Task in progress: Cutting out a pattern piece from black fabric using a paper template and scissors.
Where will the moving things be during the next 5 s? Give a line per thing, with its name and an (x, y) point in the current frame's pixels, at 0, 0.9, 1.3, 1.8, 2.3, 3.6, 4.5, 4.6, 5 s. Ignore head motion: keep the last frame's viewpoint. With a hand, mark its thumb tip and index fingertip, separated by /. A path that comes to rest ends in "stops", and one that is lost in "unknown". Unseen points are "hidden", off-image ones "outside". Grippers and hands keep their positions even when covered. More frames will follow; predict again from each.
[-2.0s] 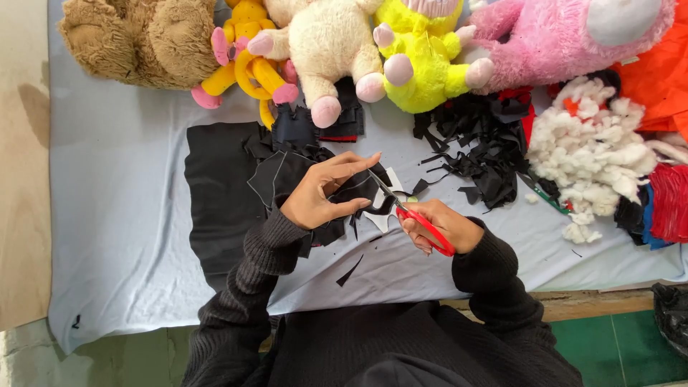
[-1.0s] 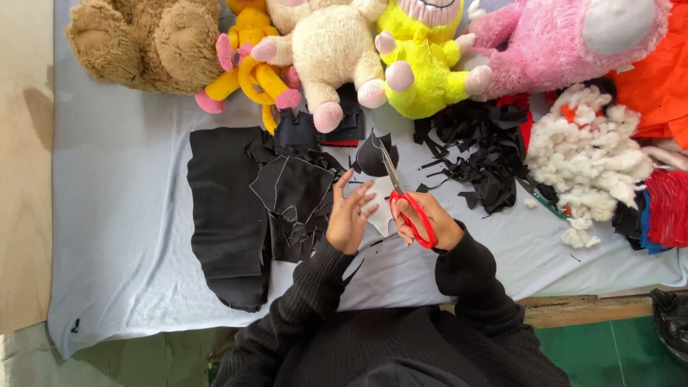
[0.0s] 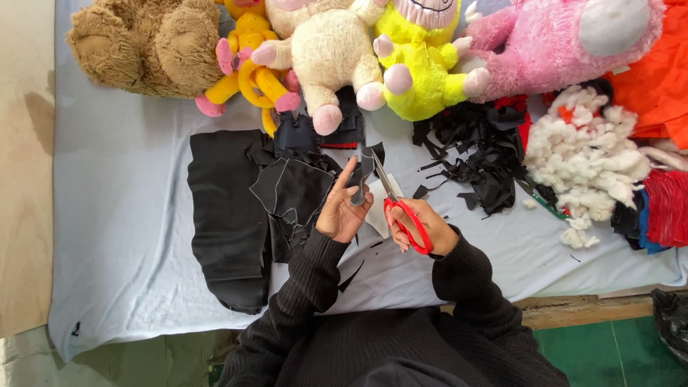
red-handled scissors: (396, 202) (389, 213) stops
black fabric piece with traced outline: (363, 170) (346, 163) (336, 161) (338, 164) (345, 166) (338, 168) stops
left hand: (356, 187)/(354, 157) (340, 170)/(327, 146) (349, 173)/(320, 144) (356, 179)/(331, 145) (303, 162)/(337, 144) (357, 180)/(338, 145) stops
right hand: (393, 205)/(391, 223) (388, 215)/(382, 235) (385, 232)/(373, 233) (385, 225)/(380, 231) (393, 217)/(384, 229) (390, 220)/(382, 233) stops

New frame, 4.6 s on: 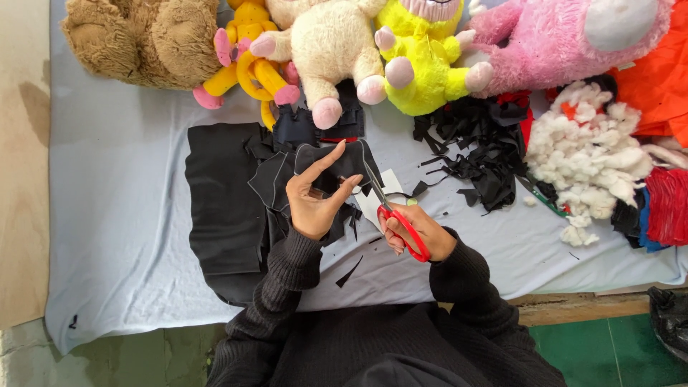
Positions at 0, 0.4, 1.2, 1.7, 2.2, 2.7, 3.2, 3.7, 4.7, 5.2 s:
black fabric piece with traced outline: (340, 163) (340, 163) (339, 162) (347, 169) (352, 169) (351, 168) (351, 168) (351, 168) (349, 163) (357, 170)
left hand: (360, 177)/(340, 140) (360, 177)/(338, 139) (362, 174)/(338, 137) (369, 186)/(348, 148) (372, 190)/(352, 153) (375, 188)/(354, 152) (375, 186)/(353, 150) (377, 183)/(352, 146) (366, 177)/(347, 143) (377, 187)/(358, 151)
right hand: (389, 215)/(384, 231) (388, 215)/(385, 231) (388, 217)/(383, 230) (392, 219)/(382, 223) (392, 209)/(385, 225) (393, 206)/(384, 223) (394, 206)/(383, 223) (392, 202)/(383, 225) (392, 219)/(379, 223) (396, 208)/(379, 216)

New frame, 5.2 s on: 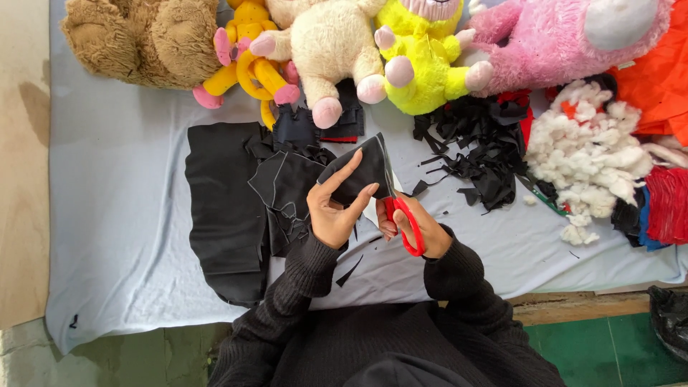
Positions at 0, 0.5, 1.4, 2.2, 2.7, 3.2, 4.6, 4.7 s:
left hand: (377, 187)/(358, 150) (379, 189)/(360, 154) (375, 186)/(356, 151) (371, 185)/(355, 150) (370, 184)/(354, 149) (364, 178)/(350, 147) (375, 186)/(361, 155) (375, 187)/(360, 155)

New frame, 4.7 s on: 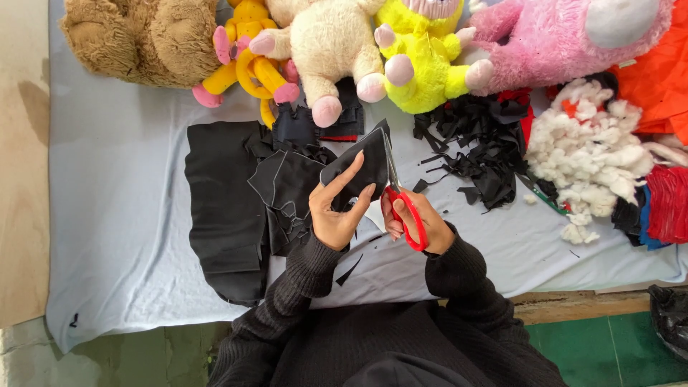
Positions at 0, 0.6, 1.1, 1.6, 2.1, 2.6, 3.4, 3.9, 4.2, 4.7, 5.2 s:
red-handled scissors: (398, 196) (396, 193) (394, 199) (398, 193) (399, 191) (399, 191) (394, 213) (394, 216) (399, 213) stops
black fabric piece with traced outline: (360, 164) (359, 163) (357, 163) (363, 164) (365, 165) (362, 164) (332, 166) (330, 166) (335, 172) stops
left hand: (375, 187)/(360, 155) (374, 187)/(359, 155) (366, 181)/(352, 151) (374, 188)/(351, 153) (377, 189)/(354, 155) (375, 186)/(352, 151) (344, 164)/(328, 137) (346, 168)/(325, 134) (356, 179)/(338, 138) stops
right hand: (396, 196)/(384, 212) (397, 195)/(388, 214) (393, 211)/(378, 214) (396, 203)/(380, 209) (398, 196)/(382, 209) (400, 192)/(386, 209) (399, 233)/(385, 229) (406, 234)/(390, 236) (408, 229)/(394, 234) (400, 220)/(397, 236) (397, 217)/(396, 233)

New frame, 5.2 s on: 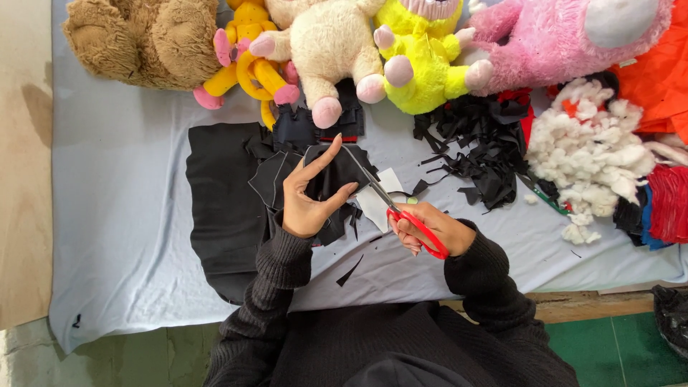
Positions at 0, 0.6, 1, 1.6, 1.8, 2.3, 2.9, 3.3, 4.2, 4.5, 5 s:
black fabric piece with traced outline: (339, 171) (338, 170) (337, 169) (338, 170) (343, 172) (349, 175) (348, 176) (345, 177) (343, 175) (343, 176) (353, 180)
left hand: (359, 184)/(339, 137) (357, 185)/(339, 137) (357, 185)/(338, 136) (359, 181)/(341, 135) (364, 186)/(347, 138) (372, 190)/(357, 143) (370, 191)/(354, 144) (368, 190)/(352, 143) (368, 190)/(351, 143) (358, 183)/(352, 148) (369, 195)/(360, 148)

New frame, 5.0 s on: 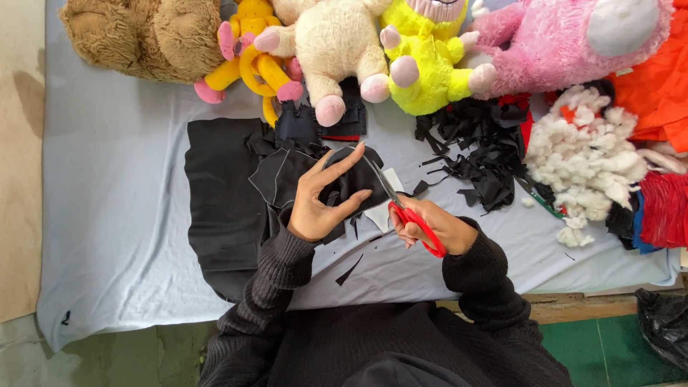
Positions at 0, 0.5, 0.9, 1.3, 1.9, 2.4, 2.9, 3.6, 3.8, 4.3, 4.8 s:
left hand: (371, 192)/(363, 144) (373, 193)/(366, 145) (373, 192)/(367, 145) (374, 190)/(366, 143) (358, 176)/(359, 147) (365, 186)/(369, 156) (365, 187)/(370, 156) (366, 186)/(368, 151) (366, 186)/(368, 151) (360, 182)/(356, 162) (359, 178)/(364, 170)
right hand: (405, 226)/(394, 224) (400, 217)/(397, 227) (399, 216)/(402, 229) (399, 214)/(406, 228) (401, 228)/(397, 227) (401, 229)/(395, 226) (403, 222)/(398, 228) (400, 216)/(402, 228) (399, 217)/(404, 229) (399, 216)/(404, 226) (399, 223)/(394, 221)

